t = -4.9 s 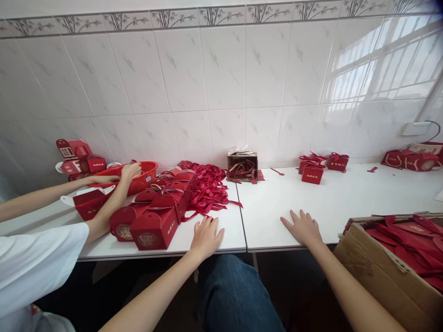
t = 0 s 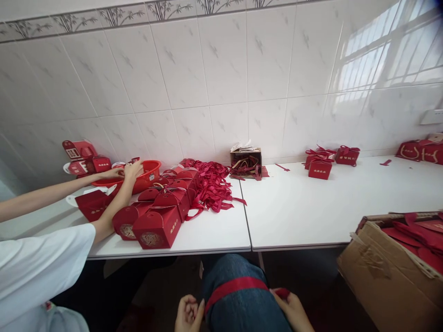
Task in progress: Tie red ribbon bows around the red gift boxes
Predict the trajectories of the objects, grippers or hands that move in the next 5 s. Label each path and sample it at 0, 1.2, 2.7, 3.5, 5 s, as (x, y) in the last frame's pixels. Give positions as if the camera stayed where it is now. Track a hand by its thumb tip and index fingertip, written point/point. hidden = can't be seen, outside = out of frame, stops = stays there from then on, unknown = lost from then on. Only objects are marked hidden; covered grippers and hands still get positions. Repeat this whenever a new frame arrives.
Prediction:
red satin ribbon: (235, 284) (235, 296) stops
red satin ribbon: hidden (196, 214) (257, 267) (250, 282) (234, 285)
right hand: (270, 288)/(268, 296) (298, 285)/(294, 286) (308, 245)/(302, 236) (293, 267)/(288, 261) unknown

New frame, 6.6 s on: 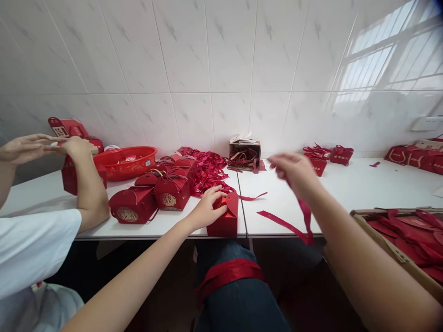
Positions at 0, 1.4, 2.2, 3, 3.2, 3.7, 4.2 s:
red gift box with gold emblem: (224, 214) (227, 217) (231, 222) stops
red satin ribbon: (303, 231) (245, 196) (241, 217) (239, 210) (240, 209) (238, 201) (240, 200)
left hand: (228, 206)/(229, 199) (220, 207)/(221, 190) (215, 202)/(214, 192) (217, 201)/(218, 188) (216, 203)/(218, 190) (199, 206)/(201, 205) (219, 192)/(213, 207)
right hand: (276, 156)/(274, 159) (270, 153)/(264, 150) (226, 197)/(226, 203) (223, 194)/(223, 201) (222, 193)/(221, 198) (252, 201)/(253, 205) (256, 205)/(257, 201)

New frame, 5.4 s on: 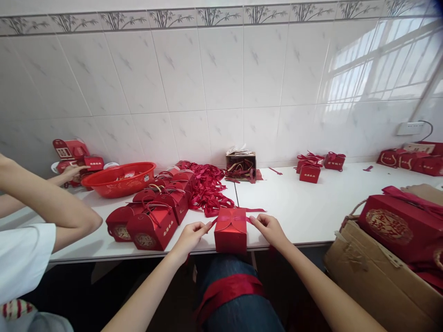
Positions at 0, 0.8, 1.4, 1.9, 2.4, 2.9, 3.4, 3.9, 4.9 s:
red satin ribbon: (232, 219) (232, 214) (231, 211) (234, 211) (236, 206) (232, 181) (224, 189) (233, 212) (236, 223)
left hand: (214, 222)/(208, 234) (216, 239)/(217, 241) (196, 200)/(196, 201) (199, 176)/(199, 176) (217, 159)/(218, 158) (233, 175)/(222, 167) (220, 177)/(220, 172) (182, 208)/(191, 203) (219, 236)/(217, 240)
right hand: (250, 216)/(263, 227) (252, 235)/(249, 238) (272, 198)/(272, 197) (261, 175)/(259, 175) (245, 152)/(243, 155) (230, 173)/(231, 183) (240, 186)/(226, 187) (284, 206)/(287, 214) (259, 219)/(262, 228)

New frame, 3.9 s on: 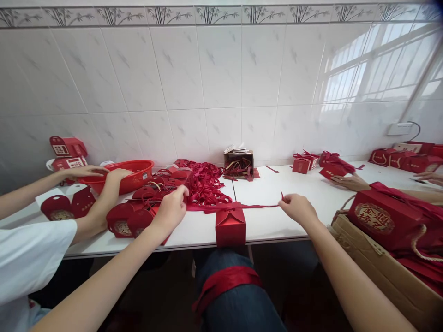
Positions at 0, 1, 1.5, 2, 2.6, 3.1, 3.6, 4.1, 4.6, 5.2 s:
red gift box with gold emblem: (230, 225) (235, 226) (237, 230) (236, 229) (233, 228) (235, 226) (234, 226) (231, 226) (299, 176) (299, 176)
red gift box with cord handle: (141, 220) (141, 220) (141, 220) (141, 220) (141, 220) (141, 220) (141, 220) (141, 220) (151, 222) (215, 226)
red satin ribbon: (230, 207) (232, 217) (236, 210) (239, 208) (233, 208) (232, 212) (231, 214) (228, 214) (299, 169) (299, 169)
left hand: (181, 204)/(190, 199) (217, 230)/(215, 234) (231, 216)/(237, 209) (233, 219)/(241, 214) (235, 216)/(237, 215) (223, 208)/(221, 213) (220, 212)/(212, 217) (211, 216)/(205, 201) (156, 223)/(133, 213) (207, 226)/(212, 213)
right hand: (279, 202)/(281, 209) (255, 214)/(258, 222) (234, 213)/(236, 218) (242, 218)/(244, 218) (238, 218)/(242, 220) (247, 214)/(249, 215) (249, 214)/(247, 205) (241, 236)/(236, 204) (266, 212)/(268, 203) (254, 286)/(256, 283)

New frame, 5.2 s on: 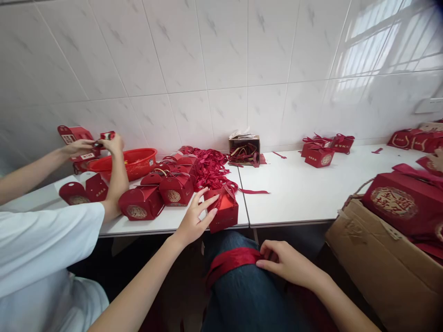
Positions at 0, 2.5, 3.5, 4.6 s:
red satin ribbon: (235, 255) (279, 280) (265, 257) (239, 216)
left hand: (213, 209)/(217, 197) (200, 261)/(199, 275) (227, 200)/(233, 193) (220, 190)/(217, 184)
right hand: (259, 264)/(261, 261) (295, 222)/(301, 224) (243, 192)/(245, 195) (250, 159)/(246, 169)

